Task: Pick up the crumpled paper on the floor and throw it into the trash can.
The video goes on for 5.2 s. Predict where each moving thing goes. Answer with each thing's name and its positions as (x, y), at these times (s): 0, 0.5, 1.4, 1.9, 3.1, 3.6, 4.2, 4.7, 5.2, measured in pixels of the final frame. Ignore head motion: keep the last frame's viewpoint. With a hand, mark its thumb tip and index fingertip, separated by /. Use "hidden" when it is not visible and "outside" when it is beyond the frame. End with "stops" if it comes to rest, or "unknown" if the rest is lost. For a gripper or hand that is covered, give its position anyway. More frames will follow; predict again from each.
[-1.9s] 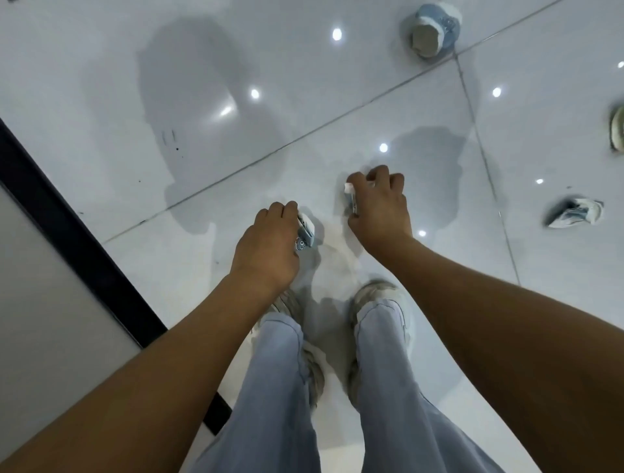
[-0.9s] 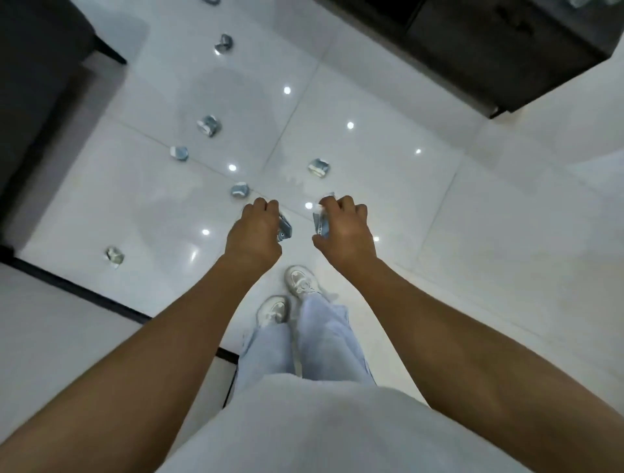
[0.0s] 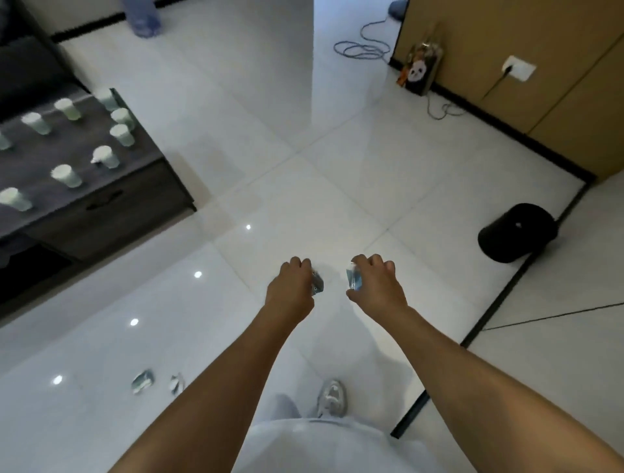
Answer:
crumpled blue paper cup: (316, 283) (436, 192) (578, 135) (603, 136) (584, 188) hidden hidden hidden hidden
crumpled blue paper cup: (354, 279) (473, 207) (610, 152) outside hidden hidden hidden hidden hidden
left hand: (304, 290)/(307, 269) (427, 194)/(436, 177) (570, 135)/(579, 125) (598, 135)/(605, 130) (577, 190)/(584, 183) (594, 140)/(592, 136) (529, 105)/(514, 106) (382, 181)/(366, 187) (271, 255)/(259, 269)
right hand: (350, 287)/(353, 260) (464, 213)/(477, 199) (602, 154)/(616, 148) (622, 157)/outside (590, 199)/(600, 203) (597, 151)/(604, 150) (534, 112)/(524, 105) (390, 169)/(372, 163) (276, 231)/(254, 233)

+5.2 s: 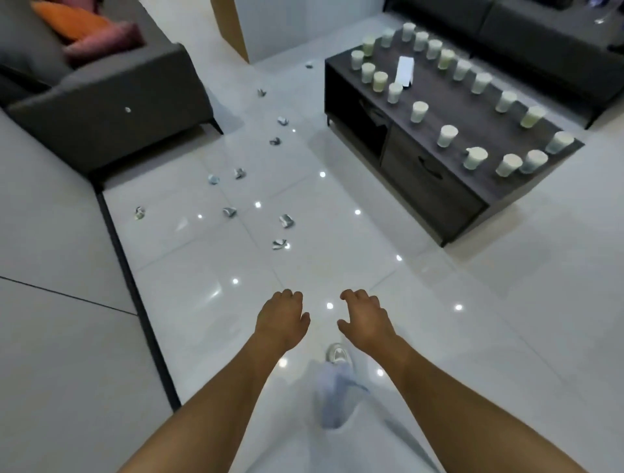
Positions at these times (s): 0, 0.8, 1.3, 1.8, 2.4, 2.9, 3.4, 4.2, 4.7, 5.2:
crushed white and blue paper cup: (280, 244) (280, 244) (280, 244) (280, 244) (263, 240) (256, 222) (257, 227) (265, 212) (268, 161) (300, 207)
flattened blue cup with white rim: (286, 220) (286, 220) (286, 220) (286, 220) (286, 220) (286, 220) (286, 220) (279, 210) (284, 162) (313, 228)
left hand: (307, 309)/(298, 297) (227, 174)/(224, 174) (227, 185)/(225, 187) (252, 236)/(250, 235) (258, 232)/(258, 229) (253, 221)/(256, 216) (252, 227)/(255, 226) (259, 212)/(263, 212) (259, 158)/(267, 159) (291, 194)/(304, 203)
right hand: (341, 316)/(344, 293) (262, 179)/(265, 169) (261, 186)/(263, 179) (276, 242)/(274, 233) (264, 242)/(263, 235) (259, 226)/(256, 219) (282, 221)/(280, 213) (281, 214)/(277, 207) (282, 166)/(283, 157) (305, 236)/(322, 225)

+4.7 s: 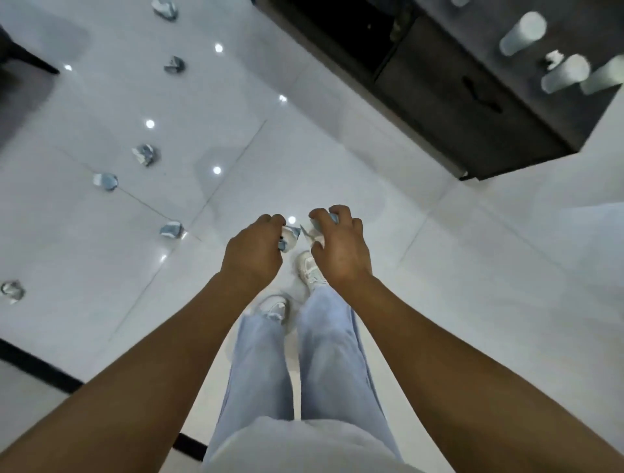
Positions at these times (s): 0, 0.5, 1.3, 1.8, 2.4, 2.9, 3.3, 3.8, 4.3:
crushed white and blue paper cup: (289, 237) (529, 467) outside outside outside outside hidden hidden hidden
flattened blue cup with white rim: (320, 226) outside outside outside outside outside outside hidden hidden
left hand: (271, 241)/(283, 230) (507, 457)/(527, 448) outside outside outside outside outside outside outside
right hand: (325, 241)/(313, 214) outside outside outside outside outside outside outside outside

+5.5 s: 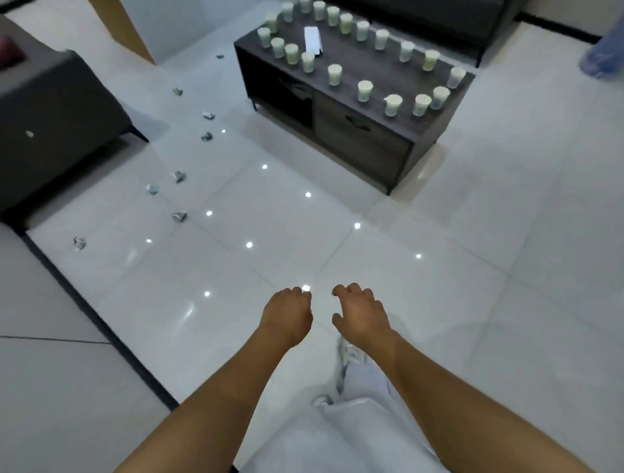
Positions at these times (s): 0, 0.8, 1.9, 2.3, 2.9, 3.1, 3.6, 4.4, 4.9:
crumpled green and white paper cup: (79, 242) (79, 242) (79, 242) (79, 242) (79, 242) (79, 242) (76, 248) (92, 209) (106, 200)
left hand: (306, 302)/(304, 297) (181, 184)/(180, 188) outside outside outside/(5, 215) (30, 234)/(33, 237) (61, 249)/(62, 251) (88, 211)/(91, 204) (101, 204)/(104, 198)
right hand: (337, 310)/(334, 287) (210, 173)/(202, 166) (19, 125)/(16, 122) outside (30, 201)/(31, 198) (60, 227)/(57, 223) (81, 245)/(72, 246) (90, 211)/(86, 198) (146, 191)/(146, 182)

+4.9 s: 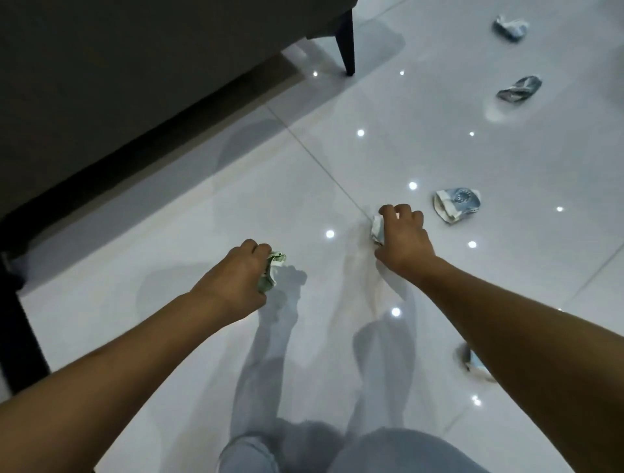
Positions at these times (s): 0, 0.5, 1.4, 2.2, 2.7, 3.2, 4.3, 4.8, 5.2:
crumpled green and white paper cup: (272, 270) (284, 284) hidden hidden hidden hidden hidden hidden hidden
small crumpled blue paper cup: (379, 228) (369, 240) hidden hidden hidden hidden hidden hidden hidden
left hand: (261, 289)/(267, 260) (275, 305)/(279, 279) unknown
right hand: (383, 247)/(384, 214) (384, 255)/(366, 232) unknown

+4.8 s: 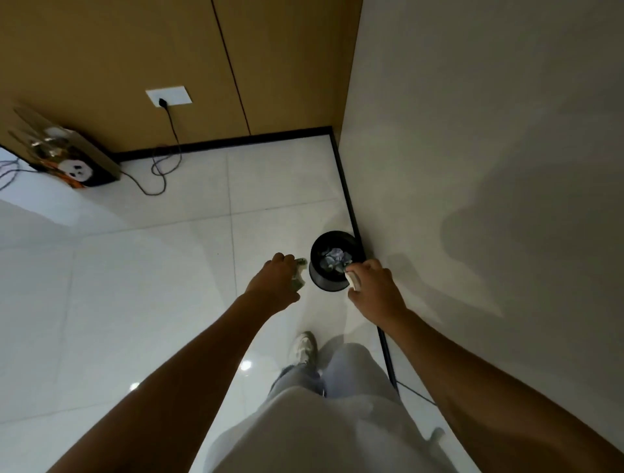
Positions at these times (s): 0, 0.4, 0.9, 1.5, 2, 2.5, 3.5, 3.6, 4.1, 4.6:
crumpled green and white paper cup: (298, 273) (304, 242) (333, 232) hidden hidden hidden hidden hidden hidden hidden
small crumpled blue paper cup: (353, 279) (340, 233) hidden hidden hidden hidden hidden hidden hidden hidden
left hand: (297, 293)/(292, 262) (305, 253)/(300, 234) (335, 241)/(327, 224) (312, 224)/(304, 219) (220, 353)/(208, 355) outside unknown
right hand: (352, 289)/(348, 268) (341, 240)/(339, 225) (346, 235)/(348, 221) (321, 227)/(317, 215) (229, 333)/(214, 325) outside outside unknown

